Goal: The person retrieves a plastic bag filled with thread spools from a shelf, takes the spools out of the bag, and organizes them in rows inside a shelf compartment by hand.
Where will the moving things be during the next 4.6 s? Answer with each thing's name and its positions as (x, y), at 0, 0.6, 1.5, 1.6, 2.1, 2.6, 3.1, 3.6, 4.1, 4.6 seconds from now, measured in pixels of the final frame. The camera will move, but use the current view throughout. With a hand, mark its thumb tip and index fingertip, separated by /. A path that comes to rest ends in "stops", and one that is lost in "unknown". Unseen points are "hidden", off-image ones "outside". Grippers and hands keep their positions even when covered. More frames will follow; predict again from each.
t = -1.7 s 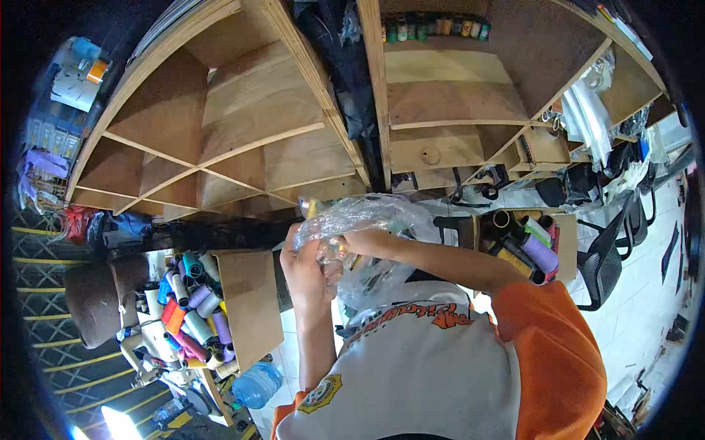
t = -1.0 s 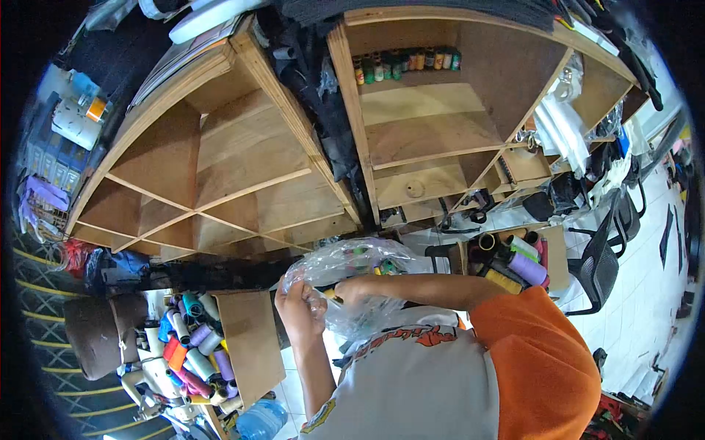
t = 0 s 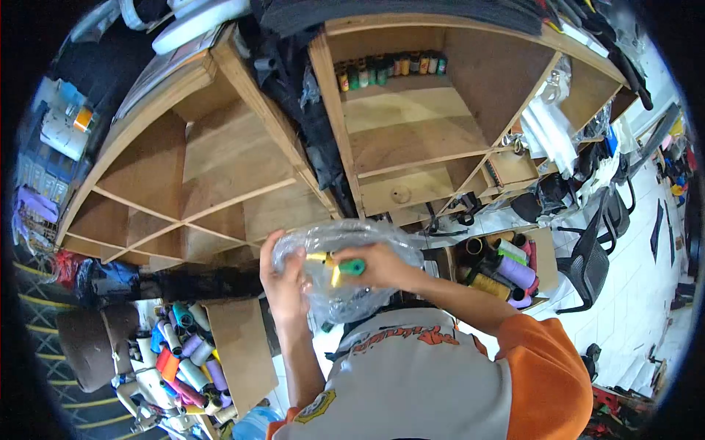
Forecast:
clear plastic bag of spools: (350, 273) (374, 277) (368, 257) (364, 257) (366, 257) (381, 261) (390, 249) (369, 254) (353, 258) (359, 274)
green thread spool: (351, 267) (363, 209) (385, 107) (386, 100) (391, 75) stops
yellow thread spool: (319, 257) (337, 229) (314, 238) (310, 237) (313, 236) (341, 213) (365, 152) (385, 105) (400, 72) (400, 72)
left hand: (296, 249)/(286, 235) (338, 241)/(332, 229) (304, 243)/(318, 243) (301, 243)/(316, 242) (303, 243)/(317, 242) (336, 228)/(331, 219) (347, 235)/(338, 225) (329, 246)/(321, 240) (301, 244)/(308, 242) (302, 262)/(314, 263)
right hand: (348, 278)/(339, 259) (353, 235)/(348, 215) (396, 83)/(399, 77) (392, 81)/(394, 76) (403, 86)/(406, 86) (348, 218)/(347, 213) (411, 70)/(415, 69) (407, 68)/(403, 65) (408, 228)/(382, 235) (306, 273)/(302, 276)

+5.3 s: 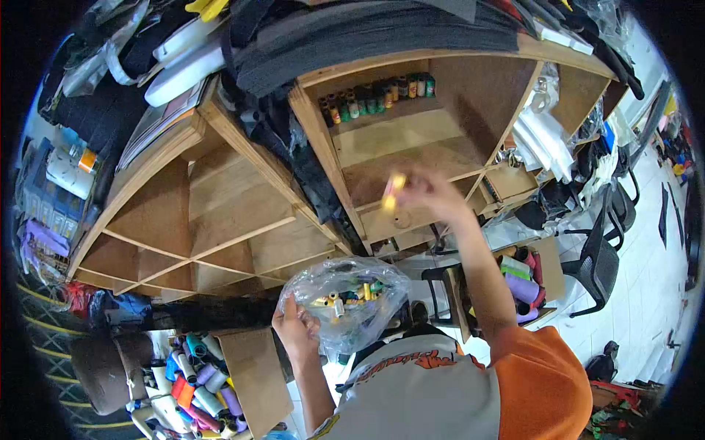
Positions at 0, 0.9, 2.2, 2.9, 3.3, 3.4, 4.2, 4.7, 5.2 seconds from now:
clear plastic bag of spools: (348, 302) (343, 298) (365, 315) (353, 308) (367, 313) (367, 314) (380, 296) (414, 267) (397, 271)
yellow thread spool: (393, 192) hidden (396, 98) stops
yellow thread spool: hidden hidden hidden (351, 298) (332, 267) (333, 267) (349, 235) (357, 220) (377, 202)
teal thread spool: hidden hidden hidden (370, 288) (347, 267) (347, 265) hidden hidden (334, 240)
dark blue thread spool: hidden hidden hidden hidden hidden hidden (355, 259) (362, 245) (344, 250)
left hand: (290, 294)/(295, 303) (285, 296)/(291, 304) (309, 301)/(315, 306) (315, 282)/(309, 265) (359, 290)/(328, 254) (356, 287)/(332, 257) (359, 262)/(350, 242) (369, 248)/(358, 225) (361, 242)/(359, 243)
right hand: (399, 195)/(392, 177) (404, 100)/(412, 103) (321, 303)/(315, 295) (359, 299)/(350, 278) (326, 270)/(335, 251) (325, 268)/(335, 254) (352, 232)/(354, 233) (365, 215)/(358, 214) (388, 193)/(371, 198)

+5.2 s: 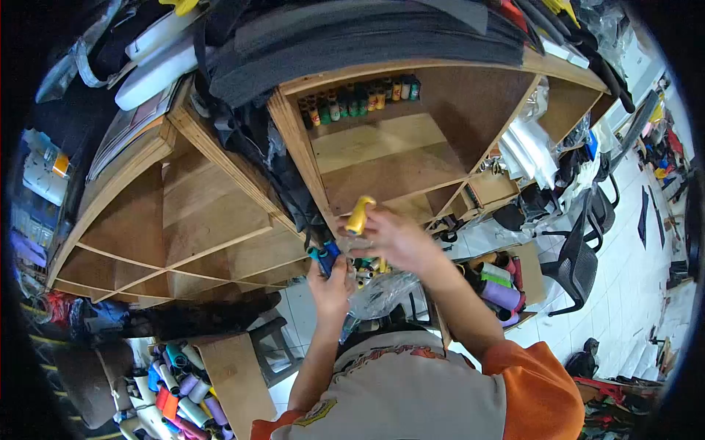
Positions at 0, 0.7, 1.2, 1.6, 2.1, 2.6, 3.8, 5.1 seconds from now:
clear plastic bag of spools: (380, 286) (364, 294) (358, 291) (357, 307) (369, 309) (372, 296) (363, 310) (359, 309)
yellow thread spool: (359, 216) (380, 135) (389, 100) stops
blue thread spool: (333, 250) (310, 280) (305, 272) (312, 282) (333, 288) (412, 93) (398, 97) (398, 97)
teal thread spool: (314, 254) (294, 285) (289, 280) (298, 274) (300, 278) (298, 282) (304, 279) hidden
dark blue thread spool: (325, 264) (304, 294) (299, 287) (310, 289) (313, 290) (310, 290) (312, 292) (300, 301)
left hand: (342, 256)/(340, 257) (319, 286)/(318, 285) (315, 280)/(312, 280) (324, 279)/(322, 280) (327, 279)/(327, 279) (323, 280)/(324, 279) (326, 287)/(332, 292) (316, 295)/(321, 287)
right hand: (372, 207)/(353, 211) (392, 99)/(397, 99) (395, 107)/(398, 112) (309, 272)/(309, 263) (329, 274)/(324, 262) (418, 88)/(423, 84) (316, 283)/(307, 271) (405, 93)/(409, 93)

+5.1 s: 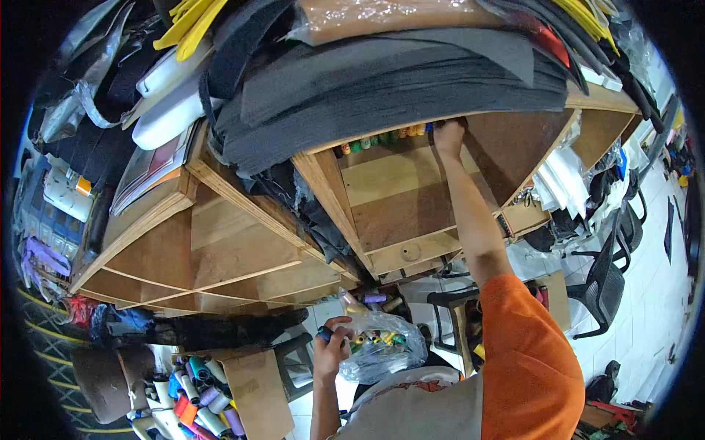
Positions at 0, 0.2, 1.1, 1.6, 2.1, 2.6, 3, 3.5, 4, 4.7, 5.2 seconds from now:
clear plastic bag of spools: (383, 344) (384, 345) (389, 353) (394, 343) (384, 345) (382, 341) (379, 332) (378, 356) (381, 366) (357, 350) (352, 340)
dark blue thread spool: (326, 334) (328, 335) (343, 320) (453, 141) (447, 131) (442, 123) stops
white thread spool: hidden hidden hidden hidden hidden hidden hidden hidden hidden (371, 346) (449, 125)
left hand: (342, 330)/(348, 321) (345, 330)/(349, 320) (361, 327)/(362, 320) (372, 328)/(362, 318) (360, 331)/(350, 321) (357, 331)/(348, 320) (340, 322)/(340, 314) (338, 344)/(338, 332) (338, 347)/(337, 334) (312, 335)/(313, 327) (308, 335)/(307, 327)
right hand: (437, 120)/(441, 119) (436, 122)/(440, 121) (346, 333)/(353, 318) (459, 143)/(462, 141) (443, 119)/(447, 121) (447, 134)/(452, 135) (371, 342)/(363, 341) (347, 344)/(341, 334) (354, 361)/(352, 353) (377, 349)/(369, 328) (447, 127)/(454, 122)

